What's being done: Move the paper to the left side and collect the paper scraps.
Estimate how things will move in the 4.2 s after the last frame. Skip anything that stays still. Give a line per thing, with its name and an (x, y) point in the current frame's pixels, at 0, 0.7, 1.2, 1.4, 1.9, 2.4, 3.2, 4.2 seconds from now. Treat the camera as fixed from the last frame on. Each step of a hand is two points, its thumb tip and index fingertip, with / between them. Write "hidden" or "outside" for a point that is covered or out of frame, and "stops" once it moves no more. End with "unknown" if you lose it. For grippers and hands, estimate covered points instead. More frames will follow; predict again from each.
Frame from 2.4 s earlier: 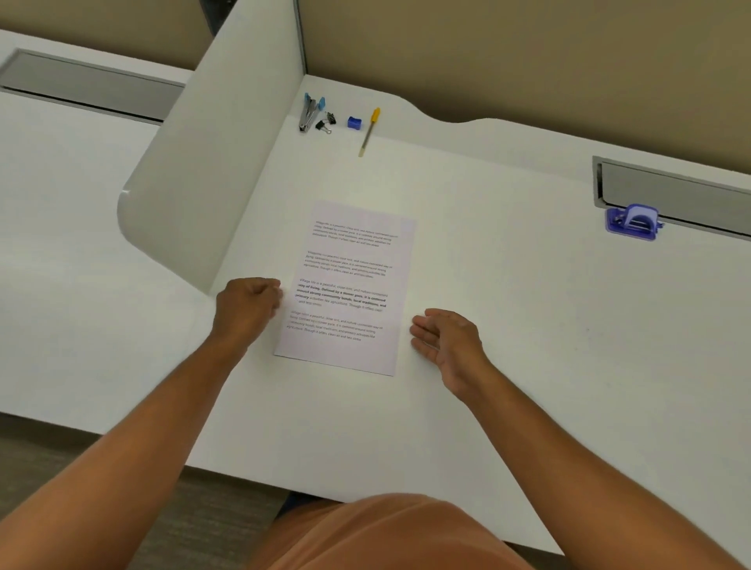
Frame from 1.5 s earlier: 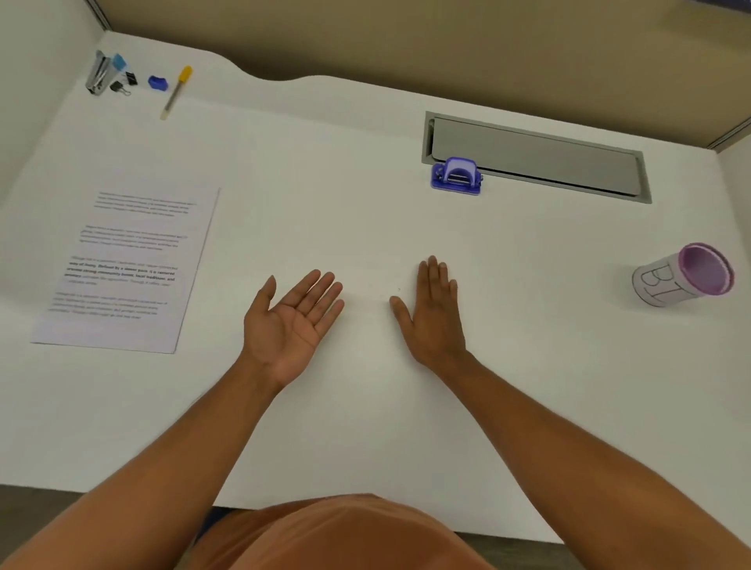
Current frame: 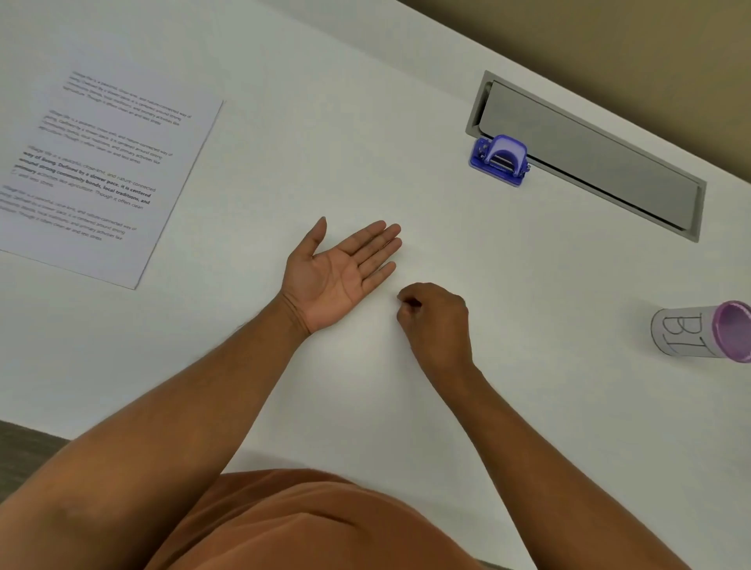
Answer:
small white paper scraps: hidden (360, 292) (363, 291) (335, 276) (320, 270) (324, 287) (269, 328) (353, 329)
left hand: (339, 222)/(387, 236) (362, 230)/(415, 247) (365, 226)/(420, 245) (330, 212)/(386, 226) (315, 207)/(372, 223) (320, 224)/(377, 240) (250, 264)/(316, 269) (345, 268)/(404, 286)
right hand: (410, 307)/(402, 297) (368, 285)/(368, 266) (375, 281)/(378, 262) (432, 278)/(419, 266) (400, 320)/(404, 285) (376, 336)/(385, 295) (396, 353)/(388, 357) (356, 339)/(362, 333)

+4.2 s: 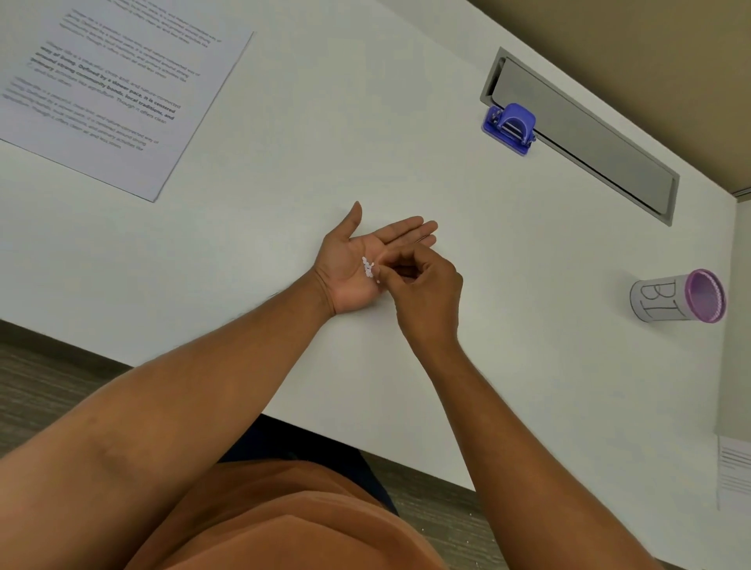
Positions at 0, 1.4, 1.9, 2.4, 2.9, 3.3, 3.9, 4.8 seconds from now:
small white paper scraps: (368, 268) (358, 256) stops
right hand: (378, 266)/(385, 261) (425, 310)/(418, 280) (429, 316)/(413, 293) (410, 294)/(405, 285) (379, 251)/(382, 238) (452, 259)/(453, 250) (437, 297)/(441, 274) (413, 299)/(416, 299)

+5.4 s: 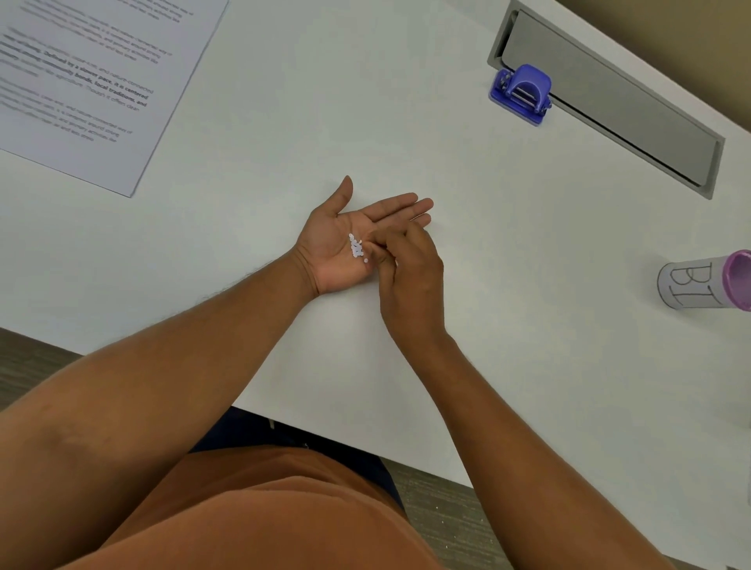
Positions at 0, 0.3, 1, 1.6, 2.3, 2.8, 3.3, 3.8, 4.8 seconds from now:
right hand: (381, 246)/(372, 243) (377, 239)/(372, 226) (419, 281)/(415, 272) (397, 277)/(396, 273) (390, 232)/(381, 239) (378, 224)/(363, 218) (427, 275)/(425, 268) (406, 277)/(407, 275) (387, 237)/(382, 244)

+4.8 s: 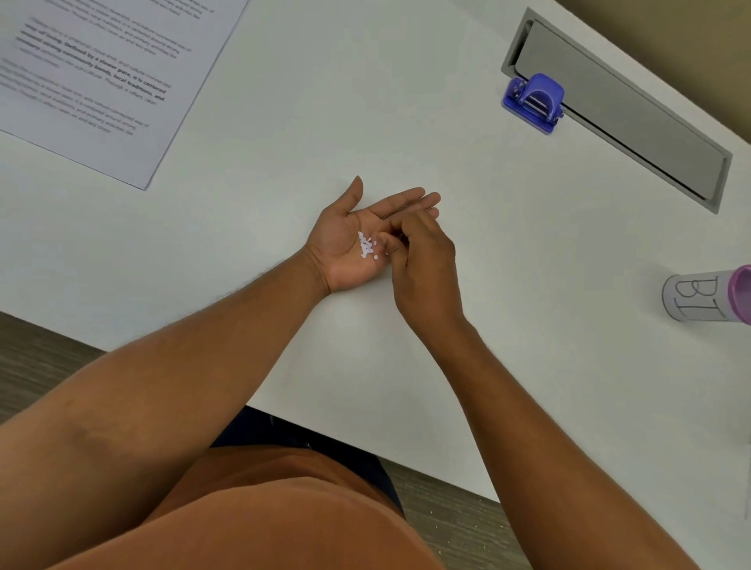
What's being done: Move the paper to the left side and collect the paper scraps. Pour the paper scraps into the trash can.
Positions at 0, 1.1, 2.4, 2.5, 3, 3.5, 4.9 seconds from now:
small white paper scraps: (366, 246) (358, 249) (331, 235) (337, 247) (352, 259) (446, 263) outside
left hand: (368, 182)/(420, 201) (373, 182)/(424, 208) (341, 168)/(397, 177) (343, 183)/(398, 186) (356, 191)/(410, 194) (468, 192)/(521, 207) outside
right hand: (398, 239)/(392, 246) (457, 230)/(449, 225) (432, 292)/(429, 283) (432, 289)/(428, 283) (428, 285)/(426, 286) (522, 296)/(513, 302) outside

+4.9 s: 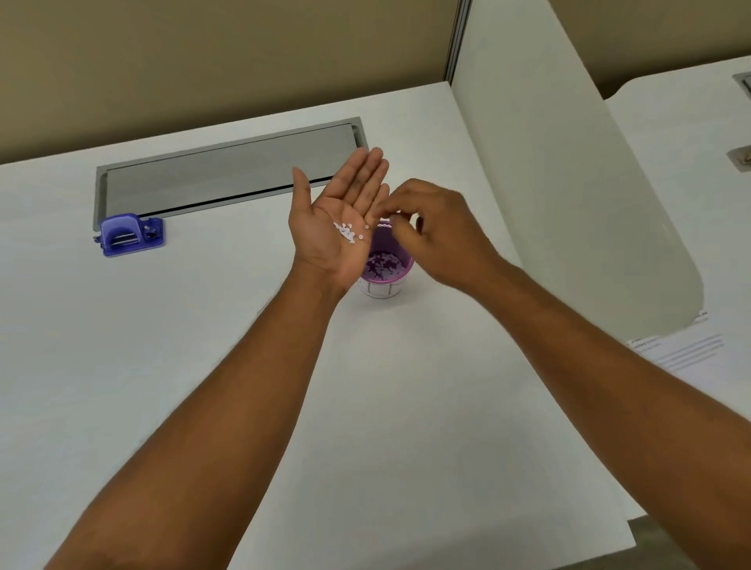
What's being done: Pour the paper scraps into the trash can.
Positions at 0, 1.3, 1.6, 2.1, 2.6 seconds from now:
small white paper scraps: (347, 233) (361, 238) (377, 267) stops
left hand: (304, 166)/(371, 159) (292, 157)/(373, 151) (291, 154)/(369, 148) (285, 150)/(365, 144) (279, 160)/(359, 149)
right hand: (396, 217)/(373, 215) (389, 241)/(361, 220) (381, 258)/(369, 233) (393, 242)/(376, 209) (398, 234)/(392, 222)

